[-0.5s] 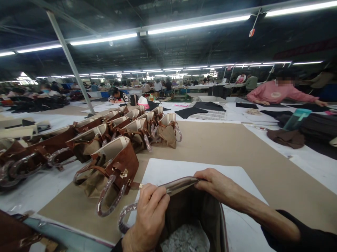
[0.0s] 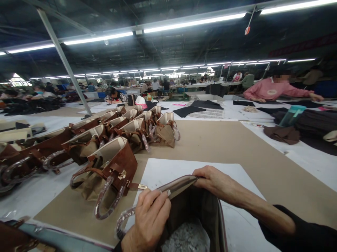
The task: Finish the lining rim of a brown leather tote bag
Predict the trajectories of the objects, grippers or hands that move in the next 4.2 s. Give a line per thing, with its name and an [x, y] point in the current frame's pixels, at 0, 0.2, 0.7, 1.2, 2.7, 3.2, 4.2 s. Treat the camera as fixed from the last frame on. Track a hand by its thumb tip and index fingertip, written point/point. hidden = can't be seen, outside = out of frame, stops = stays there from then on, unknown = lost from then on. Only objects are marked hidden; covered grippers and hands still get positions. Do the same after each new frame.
brown leather tote bag with dark lining: [183, 217] [185, 216] [184, 212] [184, 215] [175, 221] [179, 221] [179, 222]
left hand: [163, 207]/[172, 203] [166, 203]/[175, 199] [166, 187]/[169, 192] [180, 184]/[185, 185] [164, 189]/[168, 193] [168, 194]/[169, 193] [165, 189]/[167, 193]
right hand: [198, 185]/[202, 190] [199, 186]/[201, 190] [198, 184]/[205, 189] [196, 185]/[203, 190] [181, 183]/[186, 188] [187, 195]/[180, 185] [175, 186]/[179, 193]

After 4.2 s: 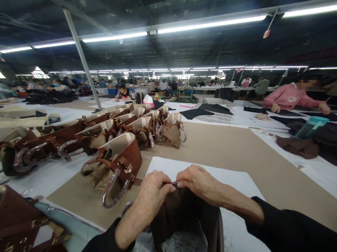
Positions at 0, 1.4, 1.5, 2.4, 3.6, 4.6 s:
brown leather tote bag with dark lining: [183, 220] [177, 228] [177, 229] [173, 231] [169, 229] [171, 227]
left hand: [170, 186]/[172, 191] [157, 198]/[160, 200] [158, 199]/[160, 201] [158, 199]/[160, 200] [158, 199]/[164, 193] [159, 197]/[167, 200]
right hand: [180, 185]/[185, 192] [167, 196]/[174, 203] [166, 197]/[174, 204] [167, 197]/[167, 205] [168, 195]/[164, 201] [173, 195]/[171, 208]

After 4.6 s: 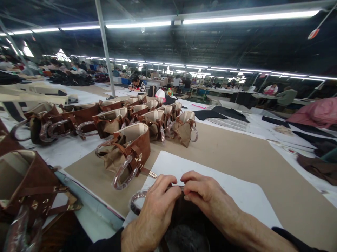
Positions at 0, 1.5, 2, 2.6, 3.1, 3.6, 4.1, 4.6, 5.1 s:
brown leather tote bag with dark lining: [185, 223] [177, 223] [181, 221] [185, 219] [184, 219] [189, 223] [190, 224] [188, 224] [187, 227]
left hand: [174, 191]/[183, 196] [167, 197]/[176, 192] [173, 199]/[182, 195] [170, 190]/[177, 181] [174, 188]/[178, 190] [177, 190]/[181, 195] [167, 195]/[172, 196] [171, 190]/[170, 196] [167, 195]/[169, 198]
right hand: [188, 192]/[186, 205] [182, 193]/[180, 205] [182, 192]/[181, 203] [187, 189]/[187, 195] [183, 186]/[179, 192] [184, 189]/[183, 198] [179, 190]/[185, 200] [176, 194]/[173, 198] [175, 195]/[172, 202]

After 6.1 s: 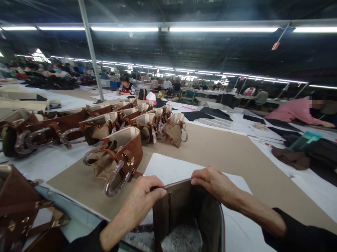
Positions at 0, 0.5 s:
left hand: [165, 191]/[166, 199] [169, 195]/[168, 206]
right hand: [194, 179]/[199, 190] [204, 178]/[210, 194]

